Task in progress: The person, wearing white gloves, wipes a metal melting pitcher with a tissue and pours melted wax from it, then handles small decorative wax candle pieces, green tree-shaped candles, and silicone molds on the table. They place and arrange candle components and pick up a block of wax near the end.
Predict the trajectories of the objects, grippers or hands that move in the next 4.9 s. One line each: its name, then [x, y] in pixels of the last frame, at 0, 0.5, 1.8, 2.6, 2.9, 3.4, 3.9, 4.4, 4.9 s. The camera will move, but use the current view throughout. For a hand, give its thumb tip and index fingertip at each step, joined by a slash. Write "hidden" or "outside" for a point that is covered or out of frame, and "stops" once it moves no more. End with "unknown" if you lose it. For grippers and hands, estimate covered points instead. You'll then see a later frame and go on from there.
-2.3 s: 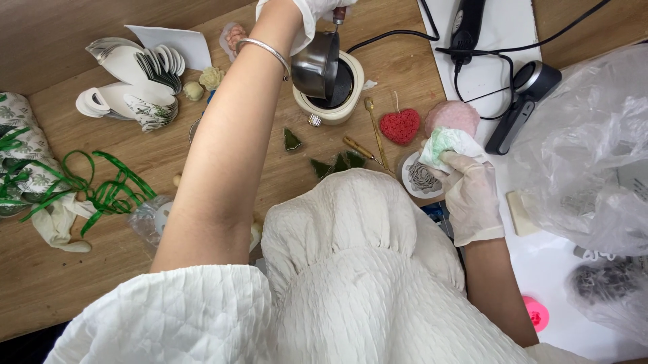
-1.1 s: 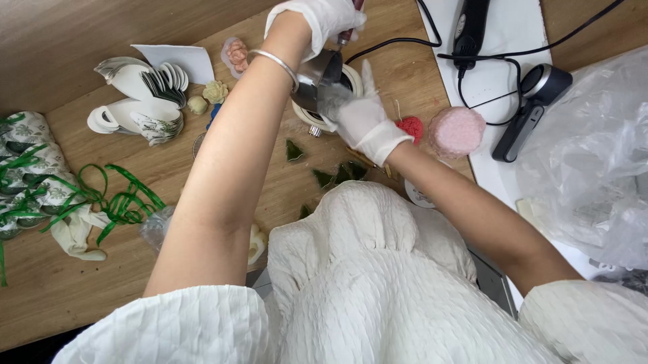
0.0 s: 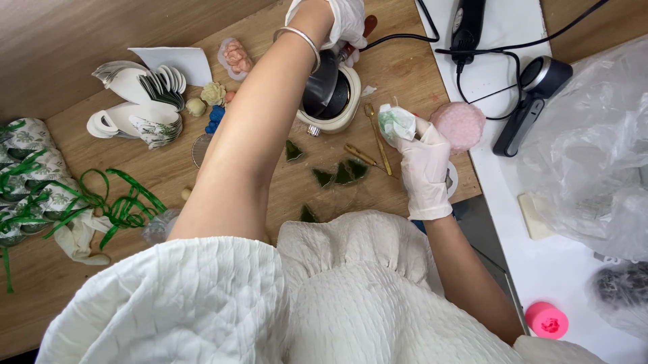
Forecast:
steel melting pitcher with wooden handle: [321, 81] [314, 80] [301, 185] [307, 138] [329, 109] [341, 90] [316, 57] [296, 75] [306, 90]
green-stained white tissue: [396, 123] [401, 128] [292, 171] [301, 165] [379, 111] [362, 70] [325, 56] [302, 60] [286, 125]
left hand: [363, 46]/[354, 54] [360, 41]/[350, 49] [307, 88]/[296, 87] [246, 53]/[250, 66] [247, 61]/[263, 70] [267, 79]/[252, 91] [282, 105]/[263, 103] [306, 144]/[308, 141] [314, 164]/[307, 166]
right hand: [392, 131]/[395, 113] [398, 133]/[413, 97] [317, 161]/[306, 166] [300, 180]/[301, 165] [372, 103]/[380, 97] [352, 71]/[351, 71] [324, 36]/[324, 24] [290, 64]/[274, 34] [288, 138]/[276, 129]

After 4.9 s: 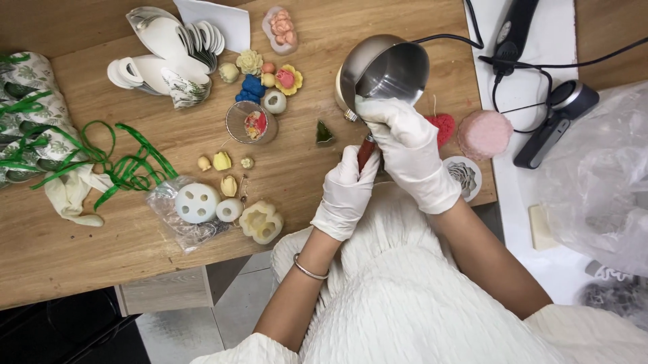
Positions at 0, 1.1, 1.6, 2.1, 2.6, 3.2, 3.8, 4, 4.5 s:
steel melting pitcher with wooden handle: [385, 77] [379, 81] [402, 81] [370, 123] [380, 121] [382, 149] [384, 146] [399, 121] [377, 73]
green-stained white tissue: [373, 107] [378, 106] [396, 116] [567, 138] [538, 124] [386, 164] [408, 128] [412, 168] [509, 135]
left hand: [375, 153]/[365, 154] [376, 164]/[374, 157] [394, 160]/[377, 160] [370, 192]/[365, 197] [373, 190]/[371, 203] [373, 211]/[357, 212] [374, 199]/[355, 209] [375, 185]/[352, 194] [369, 123]/[368, 136]
right hand: [369, 121]/[363, 109] [371, 119]/[367, 111] [410, 133]/[391, 119] [577, 127]/[559, 109] [559, 111]/[560, 88] [385, 181]/[373, 173] [402, 147]/[396, 142] [414, 167]/[411, 161] [532, 136]/[529, 110]

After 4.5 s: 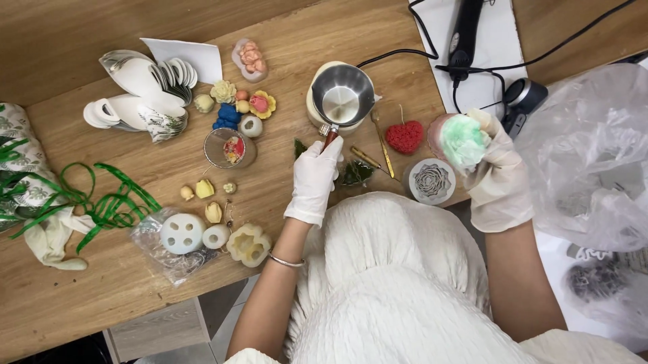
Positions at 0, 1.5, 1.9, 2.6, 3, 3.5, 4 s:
green-stained white tissue: [463, 140] [399, 107] stops
peach wax figure: [252, 58] [248, 64] [278, 29] [320, 83] [339, 107] stops
translucent pale pink silicone mold: [250, 61] [250, 61] [250, 61] [249, 69] [259, 62] [302, 44] [359, 74]
left hand: [339, 140]/[340, 152] [305, 296]/[311, 302] [279, 292]/[285, 293] [264, 314]/[270, 295] [265, 331]/[267, 306] [273, 137]/[232, 75] [347, 90]/[352, 51]
right hand: [481, 138]/[475, 116] [248, 71]/[245, 52] [269, 57]/[265, 40] [247, 65]/[249, 51] [249, 21]/[250, 38] [285, 45]/[296, 24] [385, 102]/[387, 49]

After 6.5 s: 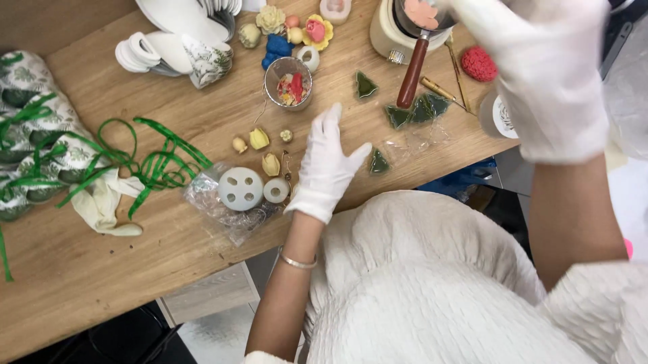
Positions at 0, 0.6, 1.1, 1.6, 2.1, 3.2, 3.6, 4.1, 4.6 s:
green tree-shaped candle: [364, 85] [380, 90] [363, 98] [334, 118] hidden [326, 122] stops
green tree-shaped candle: [396, 116] [396, 116] [396, 116] [396, 116] [396, 116] [358, 102] [343, 96] [345, 106] [345, 106]
green tree-shaped candle: [421, 111] [421, 111] [421, 111] [421, 111] [421, 111] [421, 111] [421, 111] [425, 99] [406, 104]
left hand: [368, 148]/[335, 104] [385, 104]/[384, 57] [366, 108]/[366, 81] [329, 122]/[335, 103] [325, 129]/[327, 103] [359, 102]/[360, 93] [345, 112]/[346, 91] [422, 112]/[419, 82] [394, 84]/[387, 87]
right hand: [455, 8]/[450, 6] [558, 183]/[561, 162] [532, 172]/[531, 154] [507, 169]/[503, 151] [508, 173]/[504, 155] [505, 179]/[502, 161] [503, 180]/[502, 162] [514, 179]/[511, 162] [512, 181]/[510, 164]

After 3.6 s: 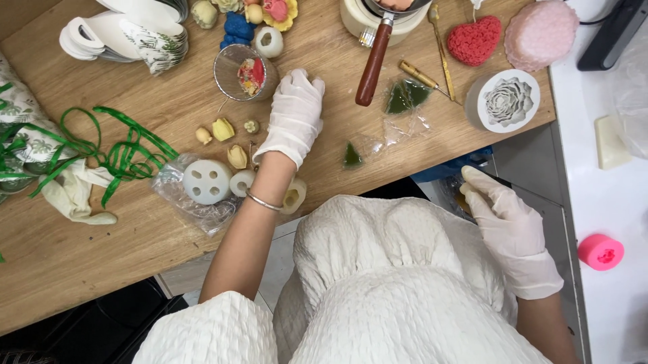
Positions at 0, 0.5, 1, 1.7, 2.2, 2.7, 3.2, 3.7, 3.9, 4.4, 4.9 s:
green tree-shaped candle: [398, 99] [404, 95] [384, 100] [288, 151] stops
green tree-shaped candle: [416, 93] [416, 93] [416, 93] [416, 93] [416, 93] [422, 83] [411, 78] [317, 149] [317, 152] [317, 161] [317, 161]
wooden-handled awl: [420, 76] [420, 76] [420, 76] [420, 76] [420, 76] [420, 76] [420, 76] [420, 76] [420, 76] [429, 82] [474, 46]
clear plastic tree-shaped mold: [372, 145] [372, 145] [372, 145] [372, 145] [372, 145] [372, 145] [372, 145] [372, 145] [372, 145] [372, 145] [391, 139]
clear plastic tree-shaped mold: [395, 133] [395, 133] [395, 133] [395, 133] [395, 133] [395, 133] [395, 133] [395, 133] [395, 133] [395, 133] [416, 124]
clear plastic tree-shaped mold: [417, 124] [417, 124] [417, 124] [417, 124] [417, 124] [417, 124] [417, 124] [417, 124] [417, 124] [417, 124] [438, 126]
left hand: [317, 110]/[318, 88] [401, 109]/[398, 77] [369, 80]/[364, 81] [295, 165]/[273, 143] [327, 164]/[288, 127] [430, 60]/[416, 68] [408, 76]/[405, 65] [332, 156]/[326, 140] [326, 162]/[319, 143] [371, 202]/[351, 157] [434, 151]/[437, 98]
right hand: [467, 195]/[470, 175] [480, 195]/[481, 175] [479, 196]/[480, 176] [455, 200]/[455, 179] [464, 195]/[465, 173] [499, 205]/[500, 184] [491, 201]/[489, 181] [466, 201]/[466, 180] [463, 198]/[462, 177] [432, 89]/[440, 72] [464, 63]/[484, 48]

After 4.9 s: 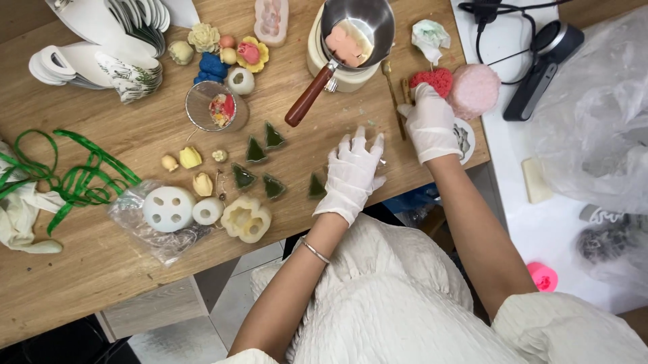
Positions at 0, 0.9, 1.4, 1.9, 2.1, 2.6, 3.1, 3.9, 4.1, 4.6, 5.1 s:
long gold spoon: [395, 100] [408, 98] [382, 146] [261, 162] [210, 160] [191, 144] [196, 138] [195, 136] [192, 139] [189, 132] [191, 139]
clear plastic tree-shaped mold: [381, 159] hidden hidden hidden hidden hidden [323, 186] stops
left hand: [378, 181]/[377, 135] [389, 199]/[377, 161] [387, 155]/[364, 126] [247, 135]/[255, 112] [209, 127]/[225, 113] [185, 127]/[203, 115] [213, 130]/[210, 109] [207, 120]/[216, 110] [202, 112]/[216, 113] [199, 117]/[194, 127] [220, 145]/[213, 134]
right hand: [400, 107]/[415, 97] [402, 113]/[413, 109] [406, 156]/[400, 137] [291, 186]/[282, 160] [243, 187]/[230, 165] [218, 159]/[219, 147] [220, 159]/[221, 161] [217, 158]/[225, 157] [212, 157]/[219, 159] [222, 146]/[229, 136] [229, 160]/[221, 130]

